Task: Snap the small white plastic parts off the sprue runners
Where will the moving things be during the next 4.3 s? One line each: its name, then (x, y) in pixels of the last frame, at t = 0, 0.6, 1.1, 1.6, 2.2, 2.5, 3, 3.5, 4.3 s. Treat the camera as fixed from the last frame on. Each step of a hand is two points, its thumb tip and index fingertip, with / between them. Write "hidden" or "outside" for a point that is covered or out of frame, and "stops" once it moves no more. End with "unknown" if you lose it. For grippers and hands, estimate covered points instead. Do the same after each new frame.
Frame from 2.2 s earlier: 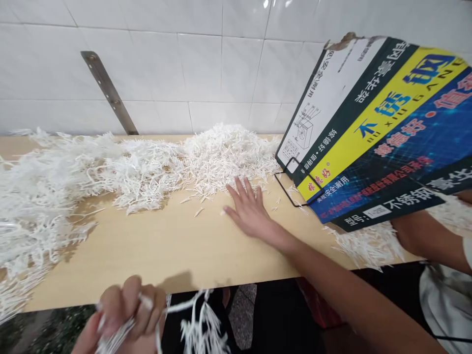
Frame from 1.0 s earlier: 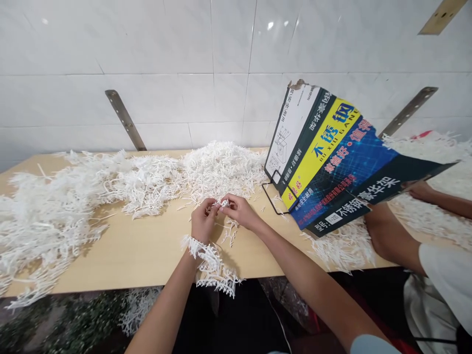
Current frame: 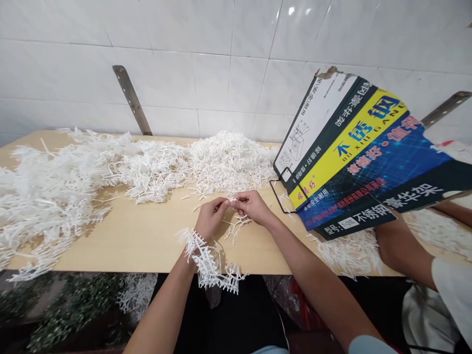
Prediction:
white plastic sprue runner with small parts: (214, 252) (208, 253) (203, 255) (203, 257) (202, 255) (209, 268) (209, 270) (215, 275) (225, 279)
left hand: (229, 201)/(232, 205) (233, 208)/(231, 215) (223, 204)/(223, 211) (224, 210)/(221, 217) (205, 197)/(210, 195) (211, 219)/(198, 194) (190, 221)/(200, 211) (214, 211)/(223, 202) (228, 243)/(218, 242)
right hand: (227, 203)/(233, 209) (232, 203)/(238, 208) (239, 194)/(236, 199) (243, 193)/(239, 202) (233, 204)/(227, 197) (232, 208)/(227, 211) (217, 245)/(210, 227) (212, 247)/(222, 246) (216, 233)/(228, 242)

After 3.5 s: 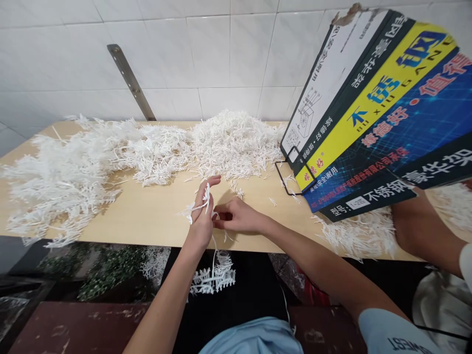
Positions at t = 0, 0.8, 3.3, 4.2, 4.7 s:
white plastic sprue runner with small parts: (210, 251) (221, 254) (195, 282) (237, 230) (210, 218)
left hand: (208, 191)/(218, 183) (224, 223)/(216, 222) (168, 273)/(180, 263) (212, 219)/(225, 210) (195, 190)/(190, 177)
right hand: (210, 226)/(220, 226) (213, 213)/(226, 222) (243, 297)/(245, 310) (220, 191)/(227, 195) (220, 188)/(222, 191)

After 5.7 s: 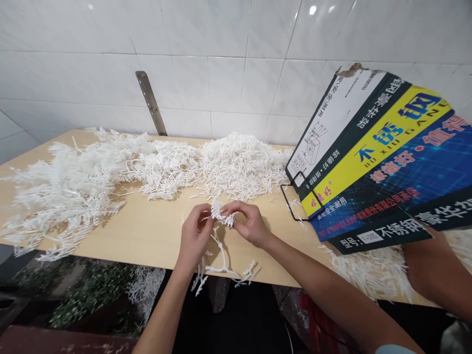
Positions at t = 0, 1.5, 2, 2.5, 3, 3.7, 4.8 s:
white plastic sprue runner with small parts: (220, 246) (217, 240) stops
left hand: (214, 216)/(212, 210) (230, 221)/(221, 208) (227, 225)/(218, 212) (227, 225)/(218, 219) (227, 224)/(217, 218) (225, 220)/(215, 214) (223, 218)/(211, 214)
right hand: (227, 218)/(226, 218) (226, 222)/(225, 220) (243, 191)/(243, 198) (242, 190)/(238, 202) (247, 187)/(240, 196) (220, 220)/(222, 222) (226, 209)/(226, 218)

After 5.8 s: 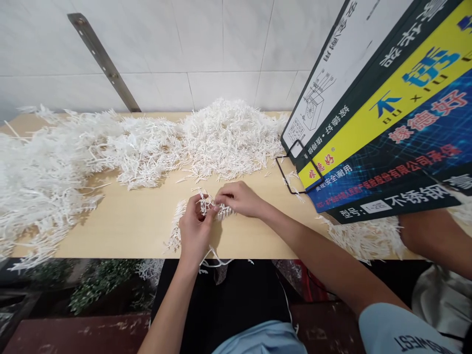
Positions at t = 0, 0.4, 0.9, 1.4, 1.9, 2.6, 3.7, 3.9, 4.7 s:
white plastic sprue runner with small parts: (202, 222) (202, 221) (202, 221) (200, 221) (199, 221) (197, 225) (196, 225) (192, 228) (191, 229)
left hand: (217, 203)/(209, 195) (217, 206)/(208, 200) (216, 206)/(207, 200) (214, 204)/(203, 196) (216, 203)/(205, 194) (211, 201)/(203, 195) (208, 202)/(200, 201) (208, 205)/(200, 206) (207, 203)/(192, 195)
right hand: (215, 199)/(215, 204) (225, 178)/(222, 170) (223, 181)/(220, 185) (226, 176)/(220, 166) (214, 194)/(216, 195) (217, 189)/(212, 185) (214, 192)/(211, 196) (232, 173)/(228, 181) (227, 179)/(226, 178)

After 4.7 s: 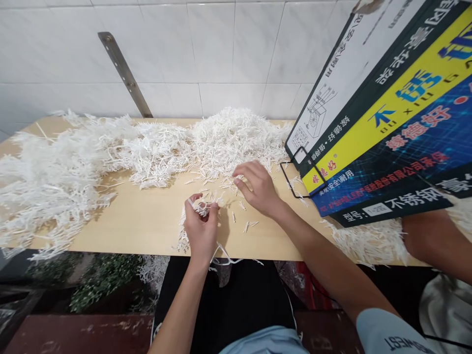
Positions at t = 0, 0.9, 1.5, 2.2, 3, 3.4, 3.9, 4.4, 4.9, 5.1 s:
white plastic sprue runner with small parts: (201, 228) (209, 229) (208, 229) (210, 226) (211, 229) (212, 231) (211, 230) (211, 231) (209, 229) (207, 226)
left hand: (216, 204)/(202, 196) (232, 211)/(219, 191) (226, 205)/(217, 196) (226, 201)/(227, 203) (227, 207)/(226, 219) (231, 207)/(227, 219) (229, 204)/(225, 218) (230, 205)/(230, 217) (227, 203)/(227, 213) (210, 201)/(214, 205)
right hand: (236, 182)/(235, 181) (235, 184)/(227, 186) (228, 195)/(230, 199) (226, 198)/(229, 199) (221, 195)/(227, 208) (244, 175)/(242, 191) (225, 191)/(230, 203) (221, 201)/(223, 205) (237, 180)/(233, 168) (239, 180)/(233, 181)

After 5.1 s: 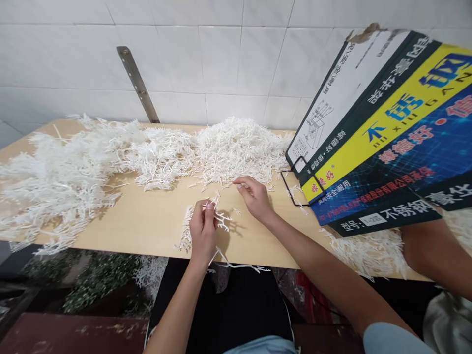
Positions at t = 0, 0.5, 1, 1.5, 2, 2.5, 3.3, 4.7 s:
white plastic sprue runner with small parts: (207, 229) (214, 236) (211, 252) (213, 233) (215, 230) (218, 234) (216, 232) (215, 227)
left hand: (212, 205)/(215, 209) (203, 231)/(208, 220) (205, 221)/(207, 216) (206, 220)/(212, 208) (218, 213)/(210, 228) (220, 217)/(211, 231) (215, 215)/(207, 232) (212, 211)/(203, 230)
right hand: (240, 186)/(234, 187) (217, 218)/(221, 227) (217, 254)/(210, 263) (218, 224)/(221, 211) (223, 200)/(224, 211) (224, 196)/(226, 205) (245, 177)/(242, 180) (245, 178)/(242, 175)

